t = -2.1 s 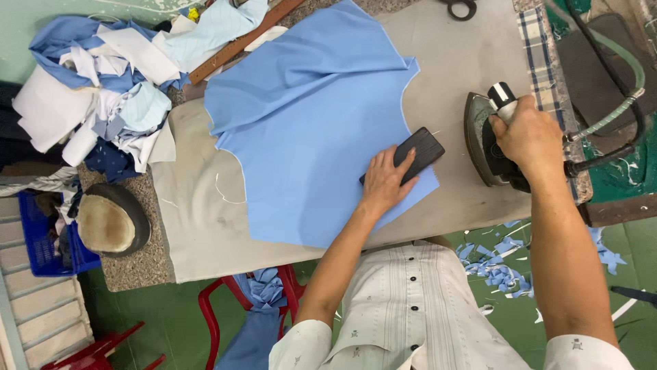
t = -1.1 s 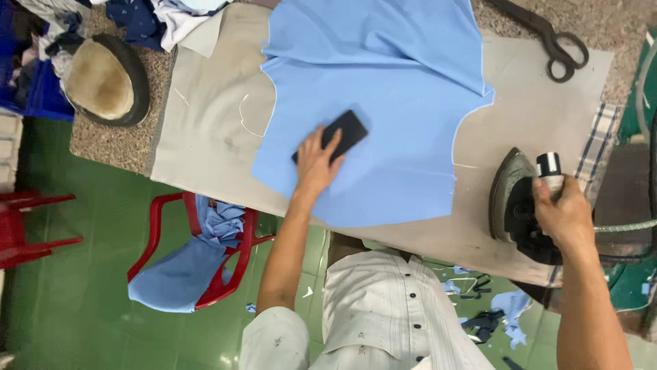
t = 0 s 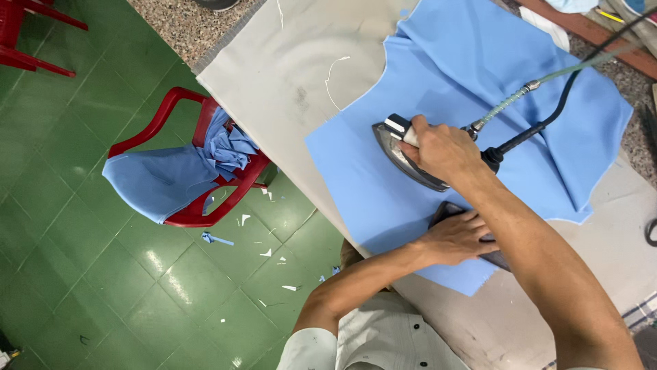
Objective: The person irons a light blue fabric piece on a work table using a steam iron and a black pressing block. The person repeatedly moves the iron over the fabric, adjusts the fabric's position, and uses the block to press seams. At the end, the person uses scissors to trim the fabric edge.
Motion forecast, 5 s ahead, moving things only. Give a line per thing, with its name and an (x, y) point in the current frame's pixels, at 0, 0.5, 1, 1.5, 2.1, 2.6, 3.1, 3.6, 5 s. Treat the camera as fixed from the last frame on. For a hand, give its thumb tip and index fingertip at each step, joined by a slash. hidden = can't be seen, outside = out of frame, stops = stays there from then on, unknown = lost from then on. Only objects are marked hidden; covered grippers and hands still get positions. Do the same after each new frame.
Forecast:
steam iron: (421, 156) (387, 117) (377, 97) (479, 75) (477, 182) (552, 253) (573, 331) (551, 327) (360, 174)
black pressing block: (467, 234) (434, 202) (416, 168) (395, 130) (375, 123) (442, 177) (506, 241) (432, 131) (344, 119)
left hand: (476, 255)/(500, 247) (475, 229)/(468, 225) (471, 204)/(467, 208) (390, 157)/(419, 127) (362, 145)/(398, 117) (424, 196)/(466, 175) (485, 251)/(533, 238) (430, 154)/(452, 129) (344, 142)/(360, 119)
right hand: (405, 150)/(420, 132) (368, 106)/(388, 97) (356, 82)/(377, 74) (439, 73)/(477, 59) (445, 180)/(462, 175) (525, 247)/(539, 243) (589, 323)/(615, 323) (573, 325)/(587, 319) (328, 174)/(349, 169)

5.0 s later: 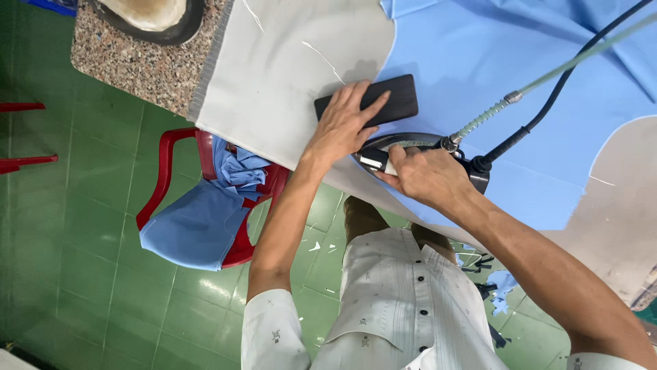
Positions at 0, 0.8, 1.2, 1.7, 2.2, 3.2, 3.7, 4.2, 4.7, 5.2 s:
steam iron: (416, 160) (633, 238) outside outside (550, 186) (587, 216) outside (646, 247) (637, 248) (638, 248)
black pressing block: (368, 105) (542, 201) (466, 144) (459, 139) (458, 144) (529, 170) (577, 180) (578, 178) (529, 165) (437, 132)
left hand: (376, 128)/(387, 98) (536, 219)/(570, 202) (466, 167)/(491, 137) (458, 163)/(476, 133) (447, 168)/(480, 153) (510, 185)/(552, 176) (574, 191)/(593, 184) (566, 207)/(600, 180) (519, 188)/(553, 177) (441, 153)/(464, 133)
right hand: (382, 175)/(400, 159) outside (650, 279)/outside outside (566, 162)/(577, 171) (628, 190)/(617, 213) outside outside outside outside

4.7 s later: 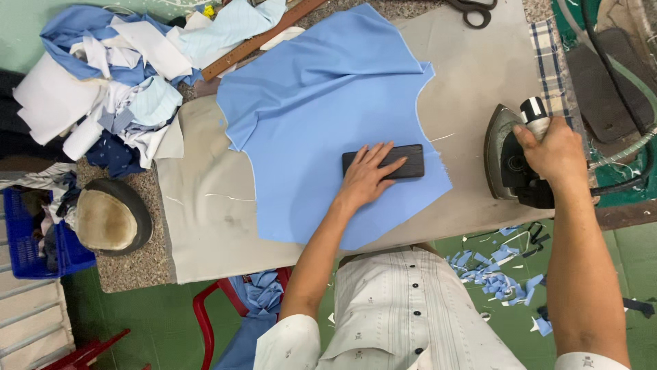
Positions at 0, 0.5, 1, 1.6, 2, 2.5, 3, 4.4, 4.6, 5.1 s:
steam iron: (516, 159) (520, 158) (525, 149) (278, 163) (260, 151) (395, 113) (521, 115) (296, 199) (271, 219) (267, 233)
black pressing block: (383, 163) (302, 189) (263, 203) (247, 214) (250, 203) (316, 145) (406, 110) (228, 189) (214, 198) (236, 193)
left hand: (393, 180)/(404, 159) (319, 198)/(317, 178) (280, 209)/(272, 190) (267, 216)/(253, 199) (268, 207)/(257, 188) (328, 164)/(333, 134) (402, 133)/(422, 93) (244, 201)/(230, 178) (232, 206)/(215, 187) (252, 209)/(243, 187)
right hand: (519, 128)/(546, 132) (524, 127)/(541, 138) (521, 123)/(533, 123) (258, 168)/(272, 149) (241, 152)/(259, 136) (373, 101)/(397, 96) (508, 89)/(533, 95) (283, 195)/(297, 177) (252, 223)/(273, 206) (247, 238)/(267, 229)

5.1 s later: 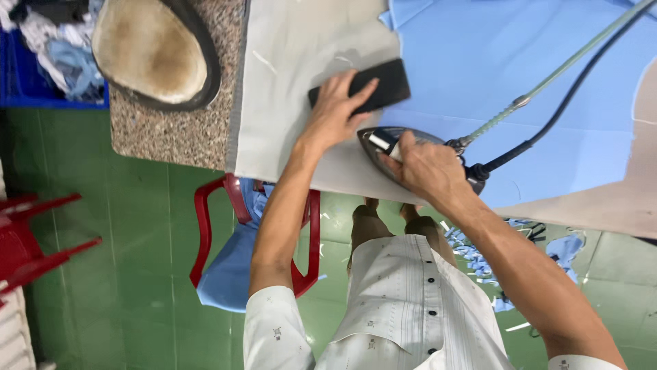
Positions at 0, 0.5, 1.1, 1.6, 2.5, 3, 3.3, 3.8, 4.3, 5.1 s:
steam iron: (413, 159) (441, 222) (507, 162) (553, 142) outside (638, 115) (469, 136) (516, 149) (638, 185) outside
black pressing block: (359, 89) (420, 144) (364, 127) (454, 130) (358, 94) (407, 125) (381, 122) (426, 135) (600, 153) outside
left hand: (367, 117)/(378, 85) (419, 165)/(442, 144) (377, 151)/(382, 122) (458, 151)/(481, 109) (380, 97)/(363, 75) (420, 140)/(424, 112) (393, 128)/(389, 108) (444, 156)/(441, 118) (615, 181)/(614, 144) outside
right hand: (383, 155)/(408, 153) (417, 241)/(431, 217) (494, 171)/(523, 158) (579, 151)/(603, 136) outside outside (467, 160)/(479, 136) (543, 188)/(528, 171) outside outside

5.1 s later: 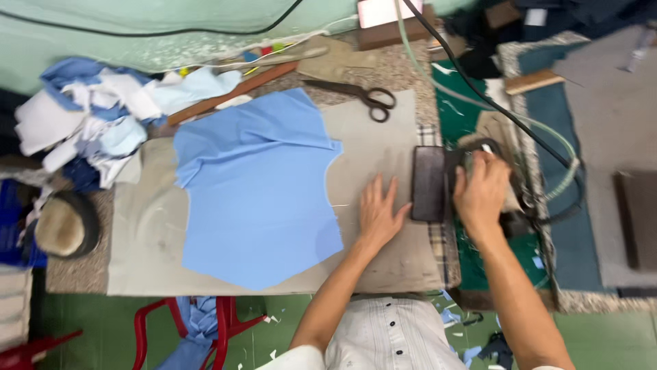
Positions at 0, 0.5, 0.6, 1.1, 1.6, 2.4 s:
steam iron: (485, 183) (495, 191) stops
large tailor's scissors: (357, 92) (359, 90) (359, 92) (363, 152) (371, 202) (343, 300)
left hand: (408, 205)/(392, 180) (328, 234)/(307, 216) (333, 233)/(313, 215) (331, 234)/(314, 218) (333, 237)/(316, 219) (329, 263)/(321, 242)
right hand: (455, 168)/(470, 150) (381, 110)/(376, 93) (380, 113)/(375, 95) (377, 182)/(379, 158) (378, 233)/(379, 224) (361, 335)/(358, 337)

